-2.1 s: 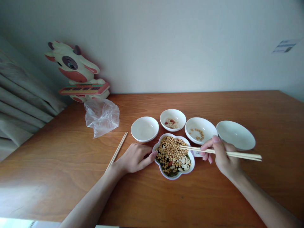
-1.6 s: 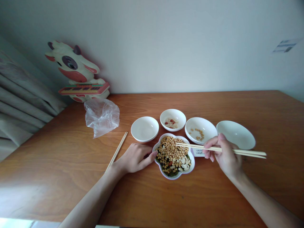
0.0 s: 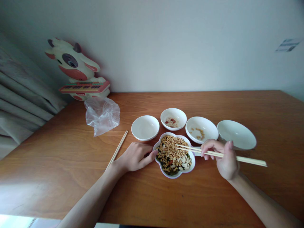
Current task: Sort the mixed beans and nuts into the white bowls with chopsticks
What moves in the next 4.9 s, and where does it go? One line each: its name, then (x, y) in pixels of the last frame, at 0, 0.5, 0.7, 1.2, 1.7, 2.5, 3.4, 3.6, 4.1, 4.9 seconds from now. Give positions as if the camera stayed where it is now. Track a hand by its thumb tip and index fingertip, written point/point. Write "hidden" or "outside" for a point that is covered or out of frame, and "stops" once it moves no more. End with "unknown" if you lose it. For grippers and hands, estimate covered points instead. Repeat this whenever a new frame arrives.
pair of wooden chopsticks: (221, 155) (222, 157) (222, 157) (226, 157) (250, 138) (235, 150) (227, 152) (227, 152) (237, 150) (226, 133)
right hand: (232, 142)/(204, 156) (234, 143)/(204, 157) (233, 143)/(204, 157) (240, 143)/(208, 158) (279, 121)/(228, 138) (250, 132)/(219, 154) (232, 134)/(215, 160) (229, 135)/(214, 159) (246, 129)/(225, 154) (241, 116)/(212, 133)

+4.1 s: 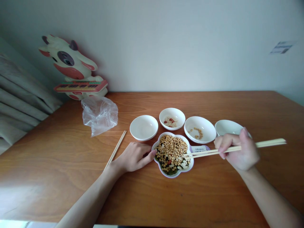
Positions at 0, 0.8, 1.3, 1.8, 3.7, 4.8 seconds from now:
pair of wooden chopsticks: (235, 149) (224, 132) (221, 143) (217, 145) hidden (205, 132)
right hand: (243, 128)/(223, 153) (238, 116)/(210, 132) (235, 122)/(211, 150) (219, 127)/(206, 152) unknown

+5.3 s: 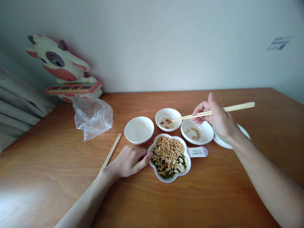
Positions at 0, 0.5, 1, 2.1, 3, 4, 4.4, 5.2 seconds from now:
pair of wooden chopsticks: (214, 112) (208, 140) (202, 136) (214, 119) (202, 132) (201, 137) (196, 136) (208, 140)
right hand: (214, 91)/(197, 116) (197, 124)/(196, 152) (191, 120)/(193, 146) (208, 96)/(201, 130) (191, 113)/(195, 142) (193, 118)/(195, 149) (186, 117)/(191, 145) (189, 131)/(198, 151)

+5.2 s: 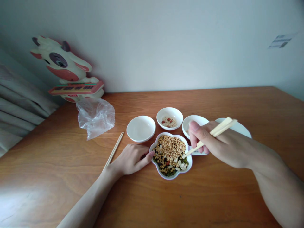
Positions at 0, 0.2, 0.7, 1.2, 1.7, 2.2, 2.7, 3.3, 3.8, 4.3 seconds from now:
pair of wooden chopsticks: (209, 137) (202, 136) (202, 136) (225, 107) (204, 137) (198, 138) (197, 137) (225, 116) (219, 123) (194, 136)
right hand: (191, 128)/(200, 148) (191, 120)/(197, 147) (187, 120)/(195, 145) (219, 84)/(200, 112) (191, 122)/(194, 150) (185, 123)/(190, 148) (186, 121)/(190, 146) (211, 94)/(201, 129) (204, 103)/(200, 138) (185, 119)/(188, 147)

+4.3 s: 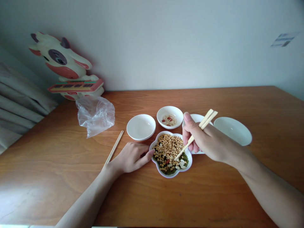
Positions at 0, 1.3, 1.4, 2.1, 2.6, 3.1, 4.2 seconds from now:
pair of wooden chopsticks: (195, 135) (195, 137) (194, 137) (232, 111) (218, 125) (200, 136) (200, 143)
right hand: (186, 117)/(188, 146) (186, 119)/(188, 146) (184, 119)/(186, 146) (224, 85)/(199, 116) (204, 109)/(202, 141) (189, 119)/(192, 146) (182, 133)/(191, 154)

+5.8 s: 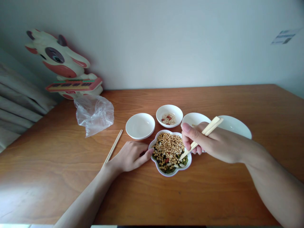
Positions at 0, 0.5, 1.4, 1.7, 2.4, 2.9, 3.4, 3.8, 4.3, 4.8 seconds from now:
pair of wooden chopsticks: (200, 139) (199, 140) (226, 112) (197, 137) (197, 139) (191, 142) (216, 114) (196, 142) (192, 150) (192, 151)
right hand: (184, 128)/(190, 151) (181, 130)/(190, 153) (212, 91)/(196, 120) (186, 119)/(189, 147) (184, 121)/(188, 150) (177, 126)/(183, 154) (208, 91)/(193, 119) (178, 130)/(186, 156) (171, 144)/(182, 163) (170, 143)/(181, 163)

